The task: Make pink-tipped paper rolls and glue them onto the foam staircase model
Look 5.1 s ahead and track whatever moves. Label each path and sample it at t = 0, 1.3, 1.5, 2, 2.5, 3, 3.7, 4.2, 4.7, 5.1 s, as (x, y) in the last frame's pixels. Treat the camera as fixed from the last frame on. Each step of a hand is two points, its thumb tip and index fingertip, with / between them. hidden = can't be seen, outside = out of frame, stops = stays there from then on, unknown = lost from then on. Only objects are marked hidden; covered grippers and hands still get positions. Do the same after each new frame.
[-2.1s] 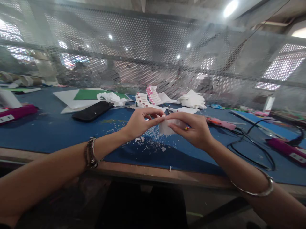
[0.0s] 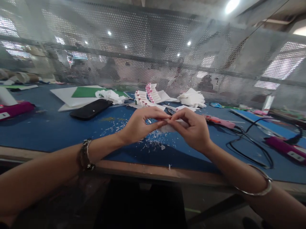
left hand: (167, 123)/(171, 121) (167, 121)/(170, 118) (169, 122)/(168, 120) (167, 121)/(162, 120) (166, 120)/(165, 119) (165, 120)/(164, 119) (164, 119)/(163, 118) (164, 120)/(164, 119) (165, 121)/(165, 121) (164, 121)/(168, 120)
right hand: (169, 121)/(173, 123) (169, 121)/(173, 123) (169, 120)/(172, 121) (168, 124)/(164, 121) (171, 123)/(164, 122) (169, 121)/(166, 122) (167, 123)/(163, 118) (169, 119)/(167, 121) (167, 120)/(169, 121) (167, 121)/(171, 122)

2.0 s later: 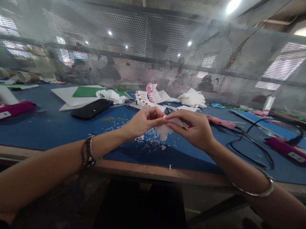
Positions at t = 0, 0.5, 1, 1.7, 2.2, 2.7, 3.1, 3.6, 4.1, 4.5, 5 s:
left hand: (168, 121)/(163, 121) (167, 120)/(166, 119) (166, 120)/(165, 119) (164, 119)/(164, 118) (165, 120)/(165, 119) (166, 121)/(166, 121) (165, 121)/(169, 121) (166, 121)/(170, 120) (163, 120)/(165, 119) (159, 122)/(163, 119) (161, 120)/(161, 116)
right hand: (169, 124)/(165, 122) (171, 123)/(165, 122) (170, 122)/(166, 122) (168, 123)/(164, 119) (170, 119)/(168, 121) (168, 120)/(170, 121) (168, 121)/(171, 123) (169, 120)/(172, 122) (167, 122)/(170, 122) (165, 126)/(167, 125) (165, 126)/(160, 121)

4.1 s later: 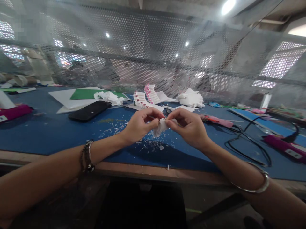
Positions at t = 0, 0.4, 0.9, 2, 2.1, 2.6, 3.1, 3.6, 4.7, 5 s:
right hand: (165, 122)/(167, 123) (163, 126)/(165, 125) (162, 126)/(158, 121) (168, 122)/(169, 114) (169, 120)/(170, 114) (167, 123)/(161, 123) (167, 121)/(161, 119) (168, 120)/(164, 121) (166, 118)/(161, 116) (166, 121)/(159, 119)

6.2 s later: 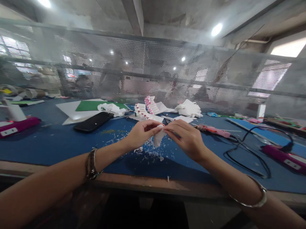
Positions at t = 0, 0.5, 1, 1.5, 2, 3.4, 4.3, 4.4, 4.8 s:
right hand: (166, 131)/(162, 130) (167, 130)/(164, 131) (166, 130)/(163, 129) (166, 129)/(166, 130) (166, 130)/(165, 130) (167, 129)/(166, 129) (167, 129)/(169, 129) (168, 128)/(169, 131) (169, 132)/(166, 131)

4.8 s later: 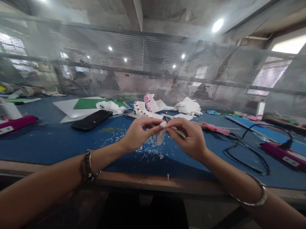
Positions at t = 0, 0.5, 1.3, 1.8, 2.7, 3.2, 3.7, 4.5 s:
left hand: (164, 129)/(167, 124) (163, 128)/(163, 127) (163, 130)/(165, 127) (164, 132)/(165, 130) (165, 132)/(163, 129) (163, 130)/(165, 131) (162, 136)/(168, 133) (160, 129)/(163, 128)
right hand: (168, 130)/(166, 129) (168, 132)/(162, 132) (168, 131)/(165, 133) (167, 129)/(168, 129) (167, 133)/(170, 132) (167, 134)/(170, 136) (167, 136)/(168, 139) (179, 126)/(178, 128)

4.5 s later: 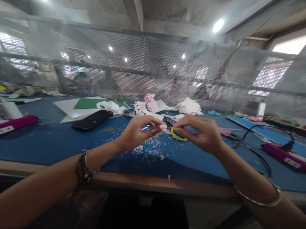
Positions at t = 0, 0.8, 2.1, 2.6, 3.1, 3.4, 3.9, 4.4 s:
white fringed tissue paper piece: (161, 128) (159, 126) (157, 124) (158, 123) (157, 123) (157, 123) (157, 123) (156, 128)
pink hot glue gun: (221, 131) hidden (184, 113) (191, 112) (188, 111) (187, 111) (187, 112) (206, 129)
left hand: (161, 130)/(163, 129) (156, 127)/(160, 126) (155, 124)/(156, 123) (154, 123)/(156, 122) (154, 124)/(156, 123) (154, 124)/(156, 123) (154, 123)/(156, 121) (157, 125)/(158, 123)

